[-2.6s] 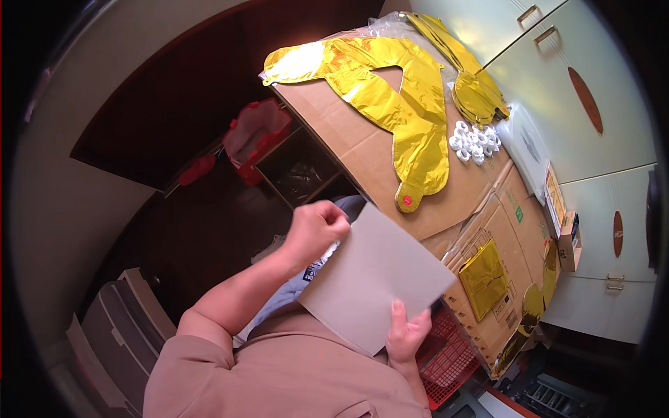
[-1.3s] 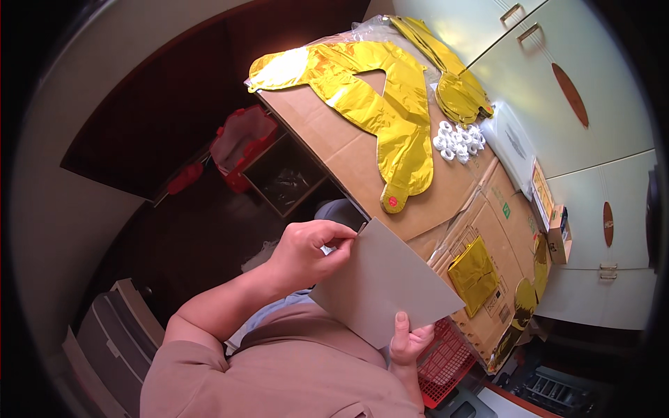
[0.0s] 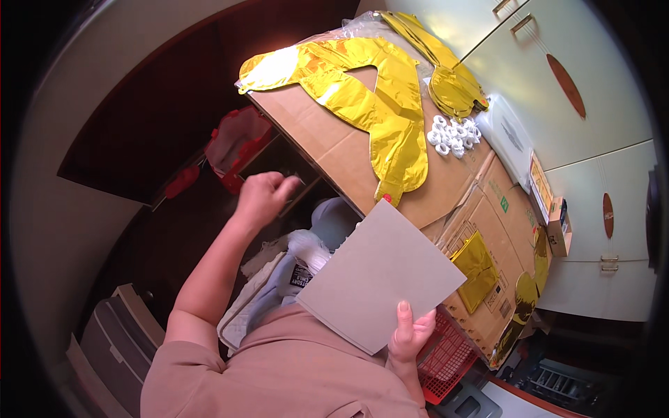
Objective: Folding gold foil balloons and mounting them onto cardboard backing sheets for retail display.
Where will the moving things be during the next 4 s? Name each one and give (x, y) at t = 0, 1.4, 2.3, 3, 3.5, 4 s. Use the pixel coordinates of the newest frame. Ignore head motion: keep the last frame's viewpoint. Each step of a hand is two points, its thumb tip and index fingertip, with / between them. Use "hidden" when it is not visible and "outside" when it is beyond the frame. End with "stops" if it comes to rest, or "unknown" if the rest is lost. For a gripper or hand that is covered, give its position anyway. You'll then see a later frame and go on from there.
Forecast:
stack of gray cardboard backing sheets: (380, 276) (387, 279) (384, 279) (383, 278) (395, 278) (393, 279)
left hand: (294, 185)/(291, 180) (291, 188)/(286, 185) (337, 229)/(334, 231) (336, 249)/(336, 249) (332, 237)/(328, 239) (346, 251)/(345, 254)

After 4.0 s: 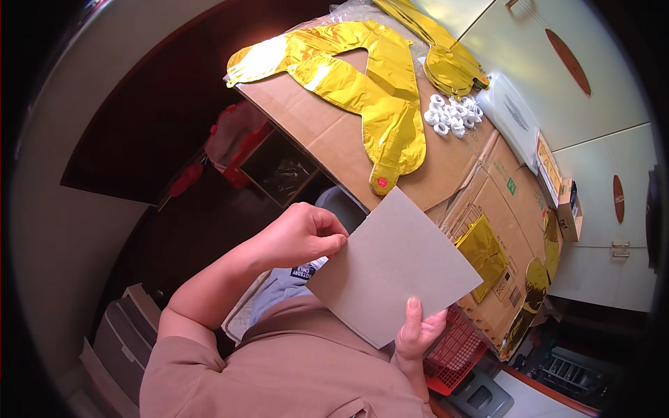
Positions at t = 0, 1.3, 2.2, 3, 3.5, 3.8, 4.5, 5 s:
stack of gray cardboard backing sheets: (393, 268) (406, 265) (428, 267) (355, 226) (322, 174) (305, 156) (296, 134) (291, 130)
left hand: (342, 239)/(342, 242) (342, 236)/(338, 234) (382, 246)/(384, 237) (311, 205)/(318, 197) (276, 153)/(286, 151) (255, 140)/(273, 139) (248, 123)/(267, 117) (238, 127)/(261, 114)
right hand: (411, 302)/(427, 281) (423, 300)/(436, 286) (451, 288)/(455, 276) (388, 241)/(390, 227) (351, 170)/(356, 168) (334, 150)/(338, 147) (326, 131)/(331, 127) (323, 131)/(328, 124)

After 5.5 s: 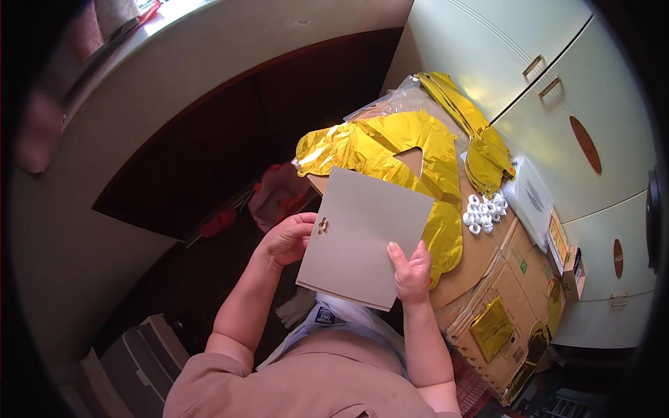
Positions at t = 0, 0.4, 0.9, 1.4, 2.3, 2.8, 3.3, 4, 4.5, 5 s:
stack of gray cardboard backing sheets: (364, 237) (386, 240) (449, 268) (467, 280) (494, 274) (557, 287) (530, 294) (531, 289) (533, 287) (538, 283)
left hand: (320, 226)/(331, 218) (321, 223)/(325, 221) (326, 240)/(325, 217) (437, 295)/(443, 274) (471, 274)/(478, 262) (513, 277)/(506, 257) (513, 300)/(529, 282) (502, 293)/(508, 289) (508, 294)/(516, 285) (520, 286)/(521, 278)
right hand: (391, 241)/(394, 234) (412, 252)/(419, 243) (463, 295)/(474, 280) (479, 316)/(491, 296) (508, 299)/(512, 286) (547, 326)/(548, 324) (536, 322)/(535, 317) (537, 309)/(536, 306) (520, 314)/(533, 298) (526, 307)/(529, 302)

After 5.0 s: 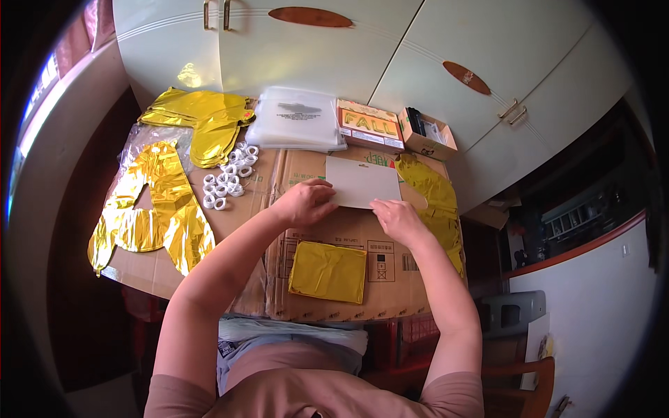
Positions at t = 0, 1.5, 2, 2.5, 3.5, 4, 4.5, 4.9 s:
single gray cardboard backing sheet: hidden (278, 280) (220, 301) (229, 319) (230, 322) (230, 350) (246, 359) (269, 348)
folded gold foil balloon: (328, 272) (328, 272) (328, 272) (317, 277) (308, 289) (303, 302) (296, 306) (317, 297)
left hand: (333, 206)/(333, 196) (252, 300)/(259, 285) (190, 323)/(195, 308) (203, 337)/(208, 322) (203, 341)/(208, 326) (202, 365)/(208, 352) (221, 378)/(226, 363) (245, 364)/(254, 348)
right hand: (374, 213)/(374, 206) (306, 321)/(299, 307) (349, 285)/(358, 263) (332, 273)/(339, 245) (316, 293)/(320, 254) (321, 335)/(307, 287) (318, 312)/(303, 292) (348, 294)/(337, 285)

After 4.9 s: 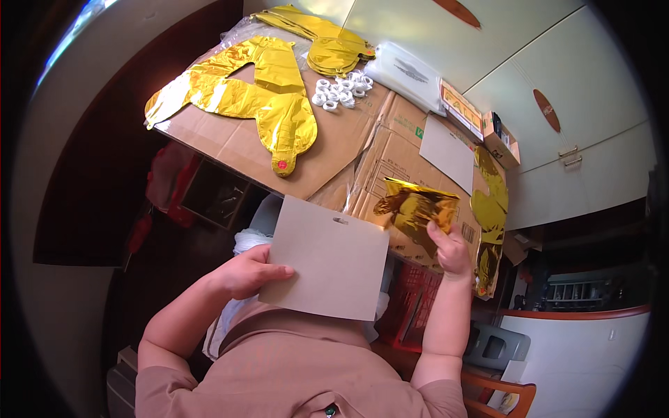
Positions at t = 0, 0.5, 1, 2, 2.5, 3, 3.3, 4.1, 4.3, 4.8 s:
single gray cardboard backing sheet: (326, 259) (366, 250) (368, 248) (370, 247) (373, 247) (374, 244) (387, 230) (380, 237) (382, 236) (378, 241)
folded gold foil balloon: (420, 207) (376, 237) (373, 254) (372, 249) (371, 250) (372, 245) (388, 228) (389, 233) (387, 234) (384, 241)
left hand: (293, 268)/(305, 257) (342, 259)/(350, 247) (333, 257)/(350, 251) (337, 242)/(360, 249) (344, 255)/(354, 248) (344, 246)/(349, 241) (358, 246)/(365, 232) (351, 250)/(358, 246) (351, 251)/(360, 245) (350, 257)/(359, 251)
right hand: (432, 223)/(420, 214) (391, 262)/(374, 234) (377, 274)/(365, 247) (377, 274)/(367, 242) (349, 282)/(362, 244) (360, 266)/(376, 230) (372, 249)/(392, 217) (394, 255)/(410, 230) (430, 275)/(428, 277) (382, 273)/(369, 266)

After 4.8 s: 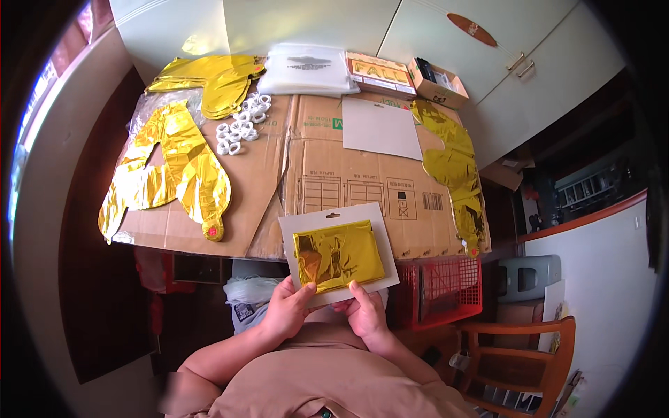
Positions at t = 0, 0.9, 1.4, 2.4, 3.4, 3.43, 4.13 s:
single gray cardboard backing sheet: (339, 254) (361, 248) (363, 236) (360, 240) (379, 271) (379, 274) (343, 299)
folded gold foil balloon: (339, 256) (361, 253) (364, 242) (361, 248) (382, 279) (382, 282) (347, 304)
clear plastic bag: hidden hidden hidden (308, 68) (315, 175) (315, 179) (318, 199)
left hand: (314, 282)/(322, 272) (296, 89)/(295, 83) (300, 87)/(295, 88) (302, 94)/(301, 93) (331, 204)/(338, 191) (331, 209)/(338, 196) (313, 228)/(310, 221)
right hand: (354, 283)/(343, 279) (375, 274)/(371, 269) (386, 256)/(380, 246) (383, 261)/(377, 251) (404, 295)/(404, 271) (404, 297)/(404, 273) (371, 307)/(365, 291)

